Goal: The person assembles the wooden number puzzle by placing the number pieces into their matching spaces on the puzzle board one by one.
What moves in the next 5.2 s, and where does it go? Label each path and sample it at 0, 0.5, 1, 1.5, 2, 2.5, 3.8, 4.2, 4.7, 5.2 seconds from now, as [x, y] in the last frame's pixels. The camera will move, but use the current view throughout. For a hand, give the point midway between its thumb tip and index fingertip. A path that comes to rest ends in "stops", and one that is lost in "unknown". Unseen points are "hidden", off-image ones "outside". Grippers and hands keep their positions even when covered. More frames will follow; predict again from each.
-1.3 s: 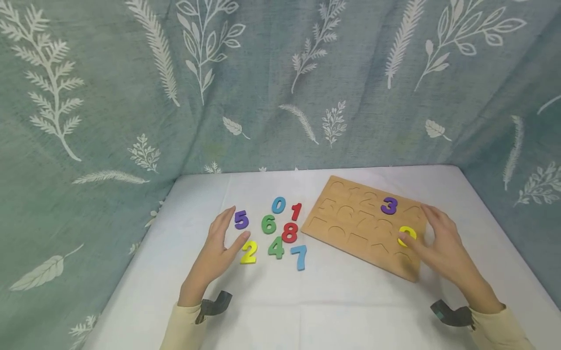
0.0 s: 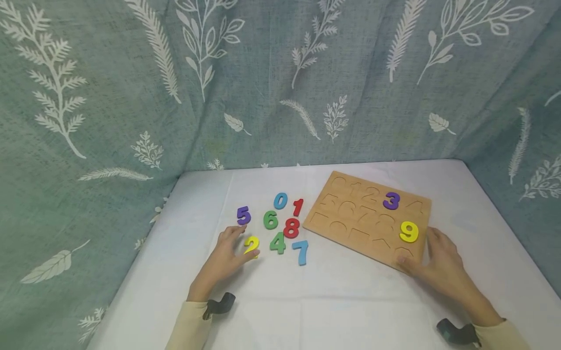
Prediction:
yellow number 2 piece: [252, 247] [252, 247] [252, 246] [252, 247] [253, 248] [258, 243] [293, 209] [303, 201] [321, 195] [337, 189]
left hand: [242, 238] [243, 243] [244, 247] [242, 249] [244, 250] [249, 246] [284, 214] [294, 205] [311, 198] [326, 191]

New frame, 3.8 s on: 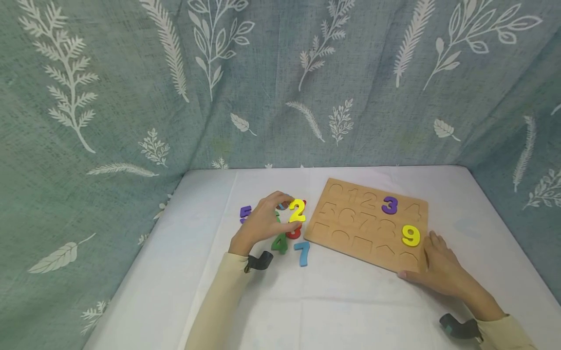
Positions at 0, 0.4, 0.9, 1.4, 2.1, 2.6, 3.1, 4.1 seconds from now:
yellow number 2 piece: [297, 210] [308, 202] [326, 197] [341, 191] [356, 190] [361, 191] [364, 196] [368, 201]
left hand: [288, 214] [298, 205] [315, 199] [330, 193] [345, 192] [350, 194] [353, 197] [358, 202]

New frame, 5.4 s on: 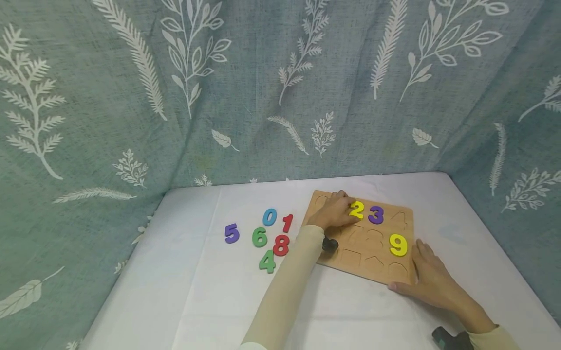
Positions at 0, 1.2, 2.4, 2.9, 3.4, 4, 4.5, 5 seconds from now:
left hand: [346, 210] [331, 203] [241, 201] [218, 215] [216, 223] [219, 230] stops

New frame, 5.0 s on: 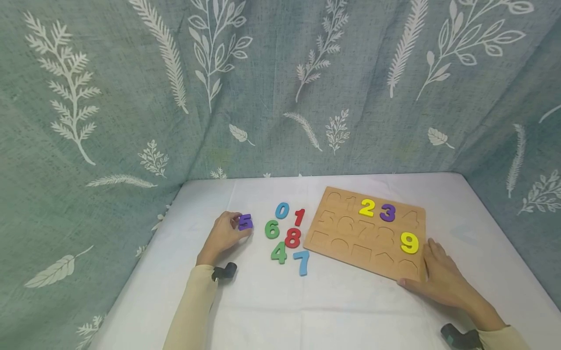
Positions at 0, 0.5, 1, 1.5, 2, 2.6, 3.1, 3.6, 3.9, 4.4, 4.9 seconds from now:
purple number 5 piece: [245, 223] [247, 220] [255, 216] [266, 211] [282, 208] [299, 206] [309, 206] [318, 209] [321, 211] [325, 214] [327, 216]
left hand: [236, 222] [238, 220] [246, 217] [258, 212] [273, 208] [290, 206] [301, 207] [309, 210] [312, 212] [316, 214] [317, 216]

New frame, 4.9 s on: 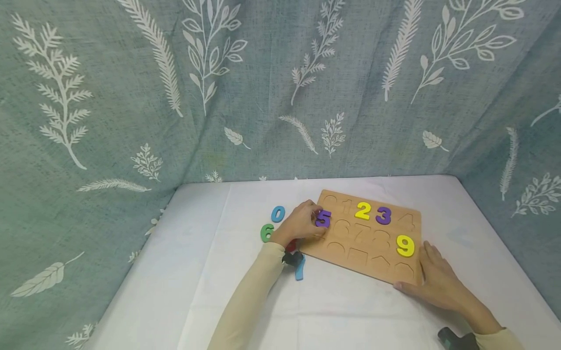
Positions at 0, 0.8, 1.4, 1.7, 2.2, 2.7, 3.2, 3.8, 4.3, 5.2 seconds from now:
left hand: [313, 219] [313, 220] [313, 221] [313, 221] [313, 221] [312, 217] [300, 207] [274, 203] [257, 207] [252, 224]

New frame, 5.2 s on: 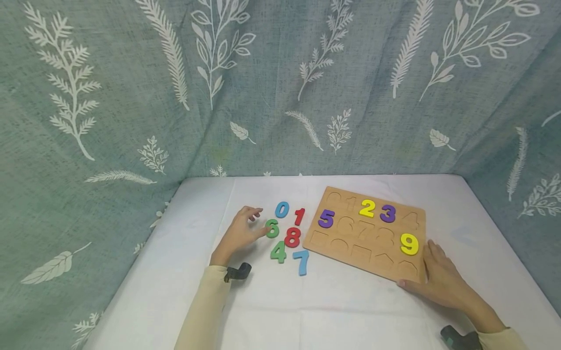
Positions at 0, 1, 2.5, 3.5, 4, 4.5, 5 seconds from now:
green number 6 piece: [272, 228] [271, 228] [273, 224] [284, 216] [294, 213] [306, 210] [317, 209]
left hand: [257, 219] [262, 227] [264, 224] [277, 217] [287, 214] [298, 211] [309, 209]

